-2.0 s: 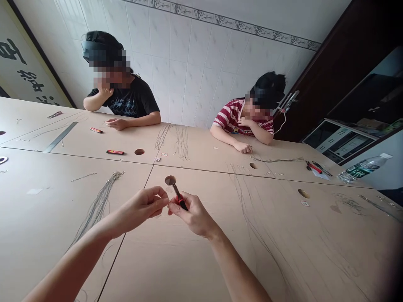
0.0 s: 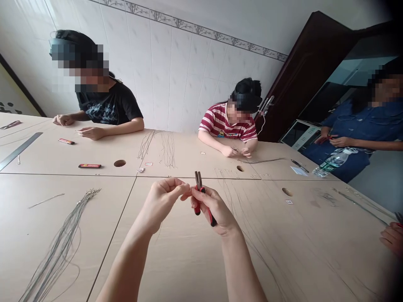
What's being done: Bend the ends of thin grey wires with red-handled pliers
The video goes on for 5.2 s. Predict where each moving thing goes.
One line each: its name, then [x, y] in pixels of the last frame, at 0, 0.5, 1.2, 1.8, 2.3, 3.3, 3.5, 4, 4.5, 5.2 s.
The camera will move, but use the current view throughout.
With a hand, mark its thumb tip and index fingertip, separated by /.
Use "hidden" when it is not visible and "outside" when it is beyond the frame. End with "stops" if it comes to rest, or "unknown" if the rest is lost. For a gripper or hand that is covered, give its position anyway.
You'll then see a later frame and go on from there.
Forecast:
red-and-black-handled pliers: [201, 190] [208, 186] [213, 187] [215, 195] [211, 198] [209, 198] [208, 198] [211, 195] [217, 187] [220, 190]
thin grey wire: [190, 192] [192, 190] [201, 194] [197, 193] [195, 195] [195, 203] [195, 204] [196, 196] [203, 190] [200, 189]
left hand: [190, 184]/[186, 197] [192, 187]/[189, 198] [205, 193]/[202, 209] [195, 191]/[198, 196] [194, 190]/[193, 200] [193, 195]/[193, 205] [194, 195]/[194, 206] [196, 188]/[197, 195] [208, 190]/[205, 194] [195, 184]/[192, 195]
right hand: [193, 189]/[189, 196] [199, 182]/[196, 187] [201, 184]/[199, 191] [201, 194]/[202, 203] [197, 198]/[198, 207] [196, 201]/[199, 209] [196, 201]/[199, 209] [199, 195]/[202, 204] [205, 184]/[205, 193] [206, 187]/[206, 187]

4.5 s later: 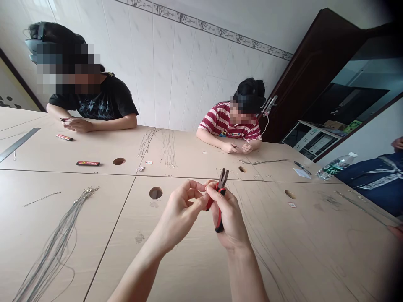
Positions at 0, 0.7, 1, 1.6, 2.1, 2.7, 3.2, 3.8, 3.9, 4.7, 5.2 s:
red-and-black-handled pliers: [220, 190] [224, 193] [222, 196] [223, 196] [221, 198] [224, 198] [223, 198] [221, 203] [221, 203] [220, 200] [223, 199]
left hand: [211, 193]/[207, 197] [198, 187]/[194, 198] [197, 188]/[191, 198] [196, 187]/[191, 197] [195, 185]/[191, 196] [202, 196]/[202, 199] [201, 193]/[198, 202] stops
right hand: [207, 187]/[208, 196] [208, 190]/[209, 190] [208, 191]/[206, 195] [210, 192]/[212, 203] [208, 195]/[211, 206] [210, 195]/[213, 208] [209, 195]/[211, 207] [209, 199]/[210, 207] [209, 199]/[211, 209] [209, 197]/[210, 206] [210, 197]/[213, 208]

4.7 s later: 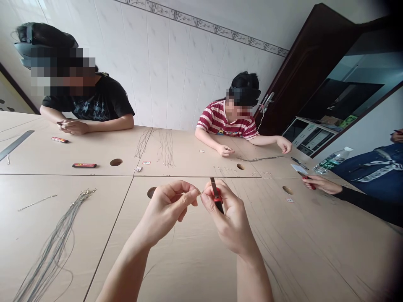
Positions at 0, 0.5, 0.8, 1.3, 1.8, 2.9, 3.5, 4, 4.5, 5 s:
thin grey wire: [200, 194] [200, 194] [200, 195] [201, 196] [199, 197] [198, 190] [200, 186] stops
left hand: [197, 189]/[195, 202] [198, 191]/[194, 202] [196, 195]/[194, 206] [198, 194]/[194, 201] [197, 194]/[194, 205] [197, 187]/[192, 198] [197, 182]/[194, 196] [198, 181]/[195, 195] [199, 185]/[200, 192] [197, 189]/[200, 195]
right hand: [205, 194]/[207, 204] [206, 195]/[210, 206] [206, 193]/[211, 205] [203, 195]/[208, 206] [204, 196]/[207, 206] [203, 191]/[205, 201] [204, 190]/[204, 192] [203, 188]/[204, 195] stops

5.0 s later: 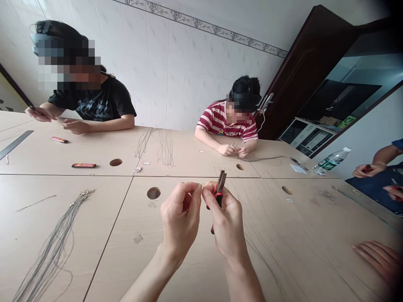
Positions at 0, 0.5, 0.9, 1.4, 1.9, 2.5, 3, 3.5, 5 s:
red-and-black-handled pliers: [219, 192] [221, 191] [224, 192] [224, 191] [225, 192] [234, 191] [231, 188] [230, 191] [232, 192]
thin grey wire: [202, 186] [206, 188] [203, 188] [206, 190] [207, 192] [211, 192] [201, 198] [193, 187] [202, 203]
left hand: [197, 189]/[200, 196] [200, 191]/[202, 199] [199, 188]/[198, 199] [202, 191]/[203, 197] [202, 195]/[202, 205] [209, 206]/[215, 219] [180, 232]/[179, 278] unknown
right hand: [205, 188]/[204, 197] [209, 187]/[210, 195] [210, 191]/[209, 191] [211, 188]/[212, 196] [212, 187]/[214, 199] [220, 186]/[223, 199] [218, 183]/[218, 193] [217, 187]/[217, 198] [220, 184]/[220, 195]

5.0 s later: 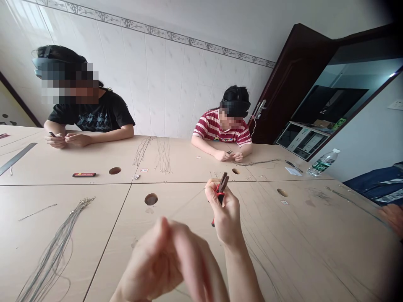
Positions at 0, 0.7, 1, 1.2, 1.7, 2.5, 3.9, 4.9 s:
red-and-black-handled pliers: [220, 193] [208, 204] [213, 200] [214, 199] [213, 199] [210, 199] [207, 198] [206, 190]
thin grey wire: [190, 203] [193, 192] [196, 194] [197, 194] [197, 196] [193, 196] [190, 196] [181, 191]
left hand: [162, 214]/[189, 290] [177, 178]/[195, 184] [190, 185]/[195, 208] [191, 189]/[196, 204] [191, 197]/[193, 207] [189, 193]/[189, 205] [183, 197]/[182, 207] [174, 193]/[174, 201]
right hand: [209, 186]/[210, 196] [194, 198]/[196, 207] [200, 194]/[202, 203] [201, 194]/[204, 205] [200, 193]/[204, 204] [196, 193]/[199, 206] [193, 196]/[195, 203] [205, 188]/[200, 181]

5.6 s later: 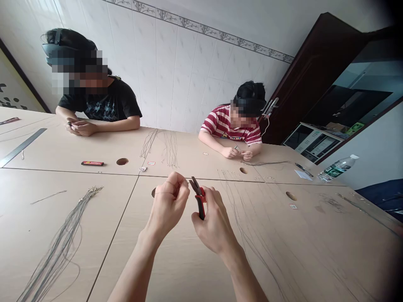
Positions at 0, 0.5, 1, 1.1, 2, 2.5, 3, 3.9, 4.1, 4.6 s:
red-and-black-handled pliers: [199, 195] [199, 194] [199, 194] [199, 195] [202, 197] [206, 197] stops
thin grey wire: [189, 183] [192, 186] [192, 186] [192, 186] [196, 192] [199, 192] [196, 191] [201, 191] stops
left hand: [185, 187]/[182, 194] [187, 187]/[186, 194] [187, 188]/[186, 194] [187, 188]/[186, 194] [194, 192]/[184, 205] [195, 195]/[191, 208] [191, 195]/[188, 208] [199, 191]/[180, 203] [199, 192]/[181, 205] [196, 193]/[179, 205]
right hand: [200, 214]/[194, 196] [200, 212]/[195, 197] [202, 210]/[196, 204] [202, 211]/[197, 205] [202, 213]/[199, 208] [206, 213]/[201, 207] [207, 211]/[203, 205] [207, 209]/[204, 205] stops

